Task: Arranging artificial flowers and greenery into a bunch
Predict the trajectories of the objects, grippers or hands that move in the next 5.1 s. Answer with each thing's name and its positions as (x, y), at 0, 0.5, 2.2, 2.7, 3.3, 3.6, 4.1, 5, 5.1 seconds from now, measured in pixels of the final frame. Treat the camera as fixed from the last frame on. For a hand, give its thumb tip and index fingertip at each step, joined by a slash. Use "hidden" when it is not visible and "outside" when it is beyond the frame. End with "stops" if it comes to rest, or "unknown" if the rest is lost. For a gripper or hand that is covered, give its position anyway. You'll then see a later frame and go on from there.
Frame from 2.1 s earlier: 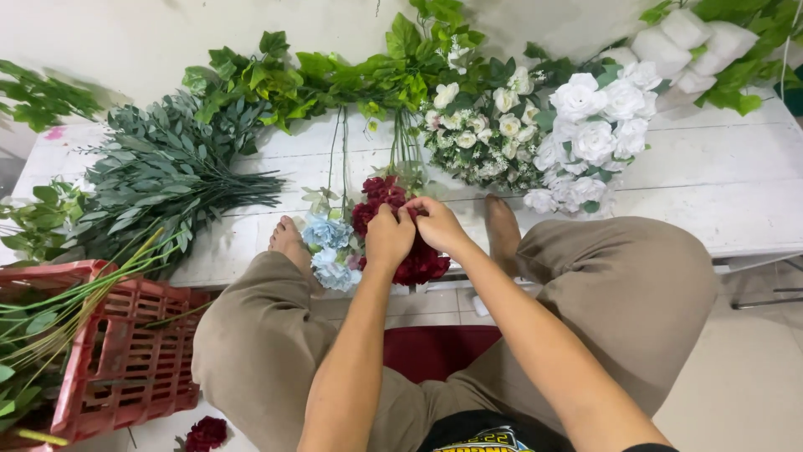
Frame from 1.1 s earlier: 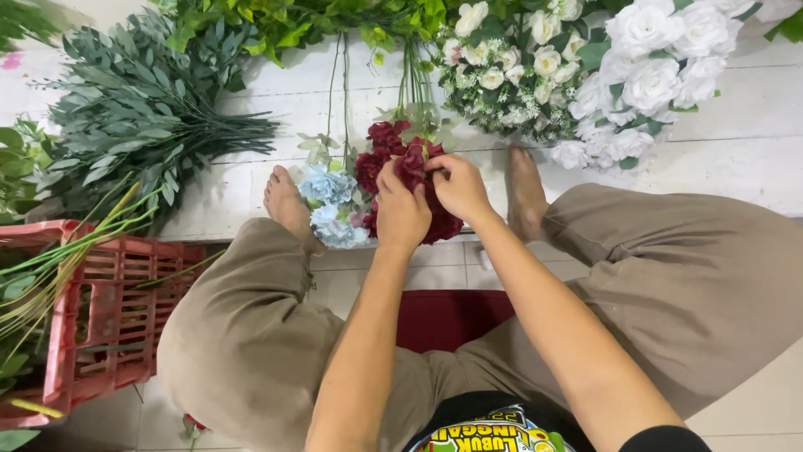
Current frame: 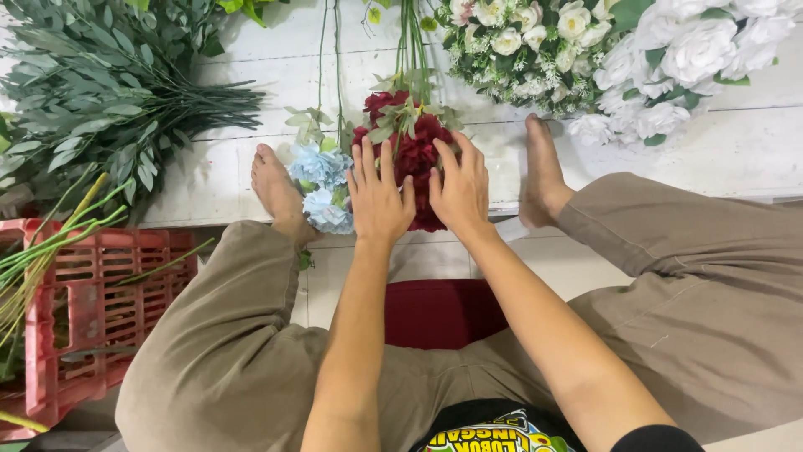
left hand: (408, 180)/(386, 142) (424, 191)/(429, 174) (418, 182)/(417, 173) (441, 191)/(421, 168) (439, 195)/(425, 164) (403, 181)/(392, 150) (394, 160)/(342, 146) (407, 131)/(386, 127) (413, 130)/(389, 128)
right hand: (435, 170)/(434, 140) (445, 181)/(431, 150) outside unknown

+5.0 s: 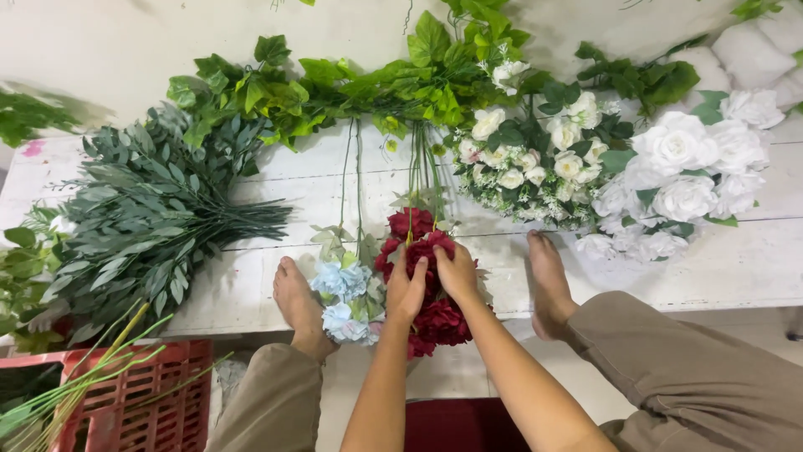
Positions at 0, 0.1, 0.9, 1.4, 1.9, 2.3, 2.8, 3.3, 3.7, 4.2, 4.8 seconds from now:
left hand: (425, 257)/(404, 248) (430, 256)/(407, 249) (292, 299)/(272, 289) outside outside outside outside outside (114, 337)/(129, 297) (395, 267)/(398, 241) (485, 263)/(493, 236)
right hand: (435, 247)/(440, 247) (434, 250)/(441, 248) (335, 284)/(337, 253) (94, 450)/(76, 428) outside outside/(31, 448) outside (7, 447)/outside (290, 397)/(290, 394) (460, 370)/(439, 359) (541, 410)/(513, 392)

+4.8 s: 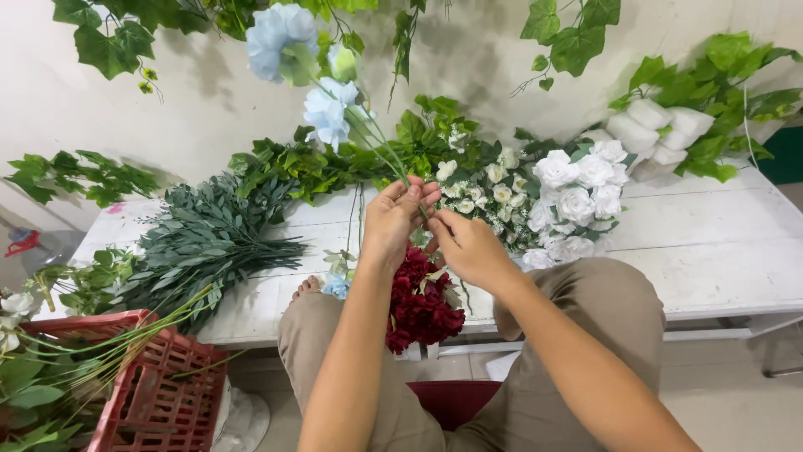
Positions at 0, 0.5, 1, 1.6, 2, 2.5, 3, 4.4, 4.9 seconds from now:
pale blue two-bloom flower stem: (341, 107) (319, 107) (333, 105) (320, 114) (335, 139) (326, 111) (318, 103) (326, 115) (274, 129)
left hand: (413, 184)/(418, 177) (405, 189)/(411, 183) (404, 192)/(413, 182) (395, 185)/(408, 177) (390, 184)/(402, 178) (404, 193)/(407, 177) (407, 198)/(413, 190) (392, 200)/(398, 183) (386, 187)/(385, 173)
right hand: (432, 223)/(426, 234) (426, 228)/(421, 234) (422, 229)/(422, 243) (427, 225)/(412, 241) (422, 224)/(407, 239) (425, 228)/(411, 231) (425, 226)/(421, 255) (415, 241)/(403, 256) (428, 230)/(412, 245)

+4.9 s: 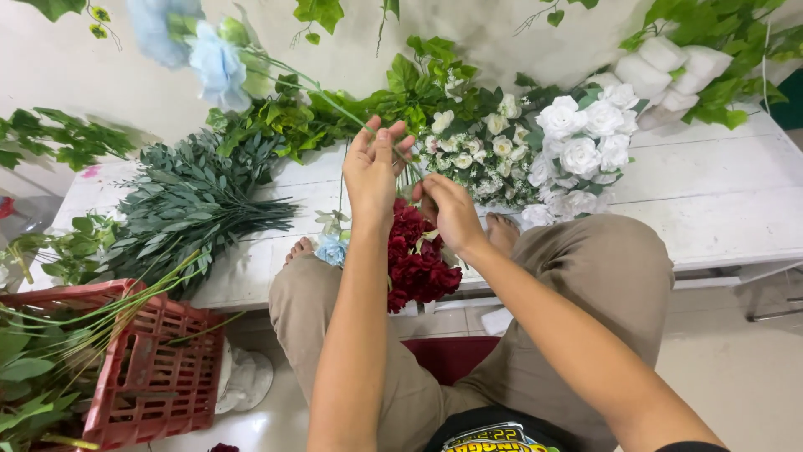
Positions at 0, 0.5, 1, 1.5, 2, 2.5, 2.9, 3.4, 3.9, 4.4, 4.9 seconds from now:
pale blue two-bloom flower stem: (245, 60) (323, 25) (351, 34) (282, 70) (298, 65) (350, 38) (281, 77) (297, 74) (334, 48) (307, 79) (334, 68)
left hand: (381, 135)/(379, 119) (403, 157)/(406, 137) (408, 156)/(411, 137) (397, 156)/(379, 129) (406, 160)/(384, 124) (399, 154)/(394, 123) (374, 151)/(364, 129) (368, 144)/(360, 120) (367, 132)/(361, 120) (390, 150)/(385, 143) (387, 147)/(386, 132)
right hand: (428, 182)/(411, 200) (415, 185)/(411, 216) (421, 188)/(410, 207) (425, 182)/(417, 215) (419, 192)/(410, 213) (416, 198)/(410, 225) (414, 205)/(408, 233) (415, 215)/(421, 243) (416, 210)/(405, 214) (425, 189)/(408, 199) (414, 199)/(398, 209)

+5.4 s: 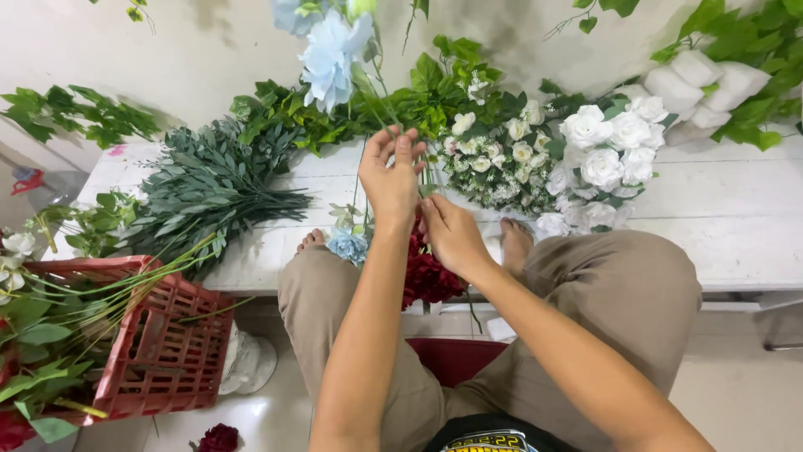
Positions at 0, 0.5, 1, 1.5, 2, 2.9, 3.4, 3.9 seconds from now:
pale blue two-bloom flower stem: (351, 60) (331, 70) (351, 60) (498, 76) (561, 89) (437, 236) (457, 250) (451, 250)
left hand: (401, 138)/(396, 125) (424, 148)/(424, 132) (388, 139)/(393, 125) (460, 163)/(467, 163) (442, 170)/(454, 157) (440, 147)/(432, 134) (429, 149)/(441, 149) (427, 149)/(439, 152)
right hand: (429, 200)/(420, 224) (442, 186)/(428, 207) (421, 211)/(409, 224) (472, 163)/(470, 151) (490, 152)/(483, 151) (450, 181)/(449, 184) (448, 179)/(439, 182) (445, 181)/(440, 185)

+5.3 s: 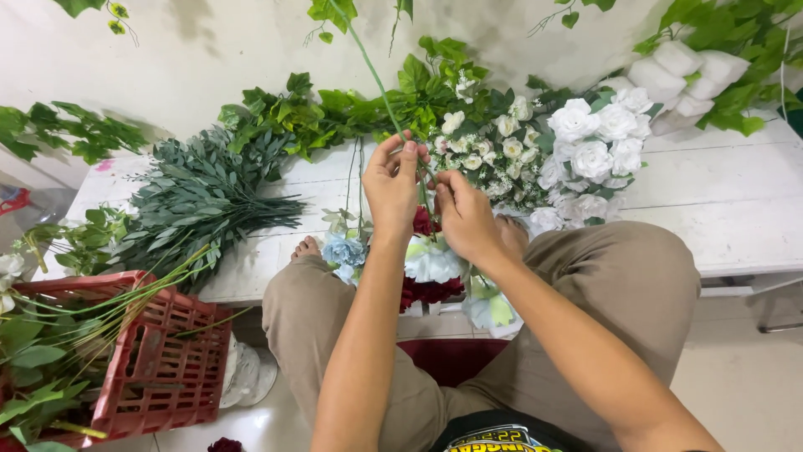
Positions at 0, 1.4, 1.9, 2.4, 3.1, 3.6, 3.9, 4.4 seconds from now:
pale blue two-bloom flower stem: (449, 254) (446, 252) (434, 247) (438, 252) (464, 282) (461, 291) (463, 286) (464, 260)
left hand: (409, 145)/(408, 135) (412, 157)/(419, 148) (399, 145)/(401, 139) (397, 147)/(409, 141) (461, 182)/(473, 191) (458, 186)/(473, 193) (455, 184)/(470, 193) (447, 177)/(462, 181)
right hand: (442, 185)/(426, 189) (430, 190)/(420, 187) (431, 191)/(421, 187) (437, 190)/(429, 180) (459, 152)/(448, 136) (455, 154)/(449, 149) (453, 154)/(445, 144) (448, 153)/(446, 145)

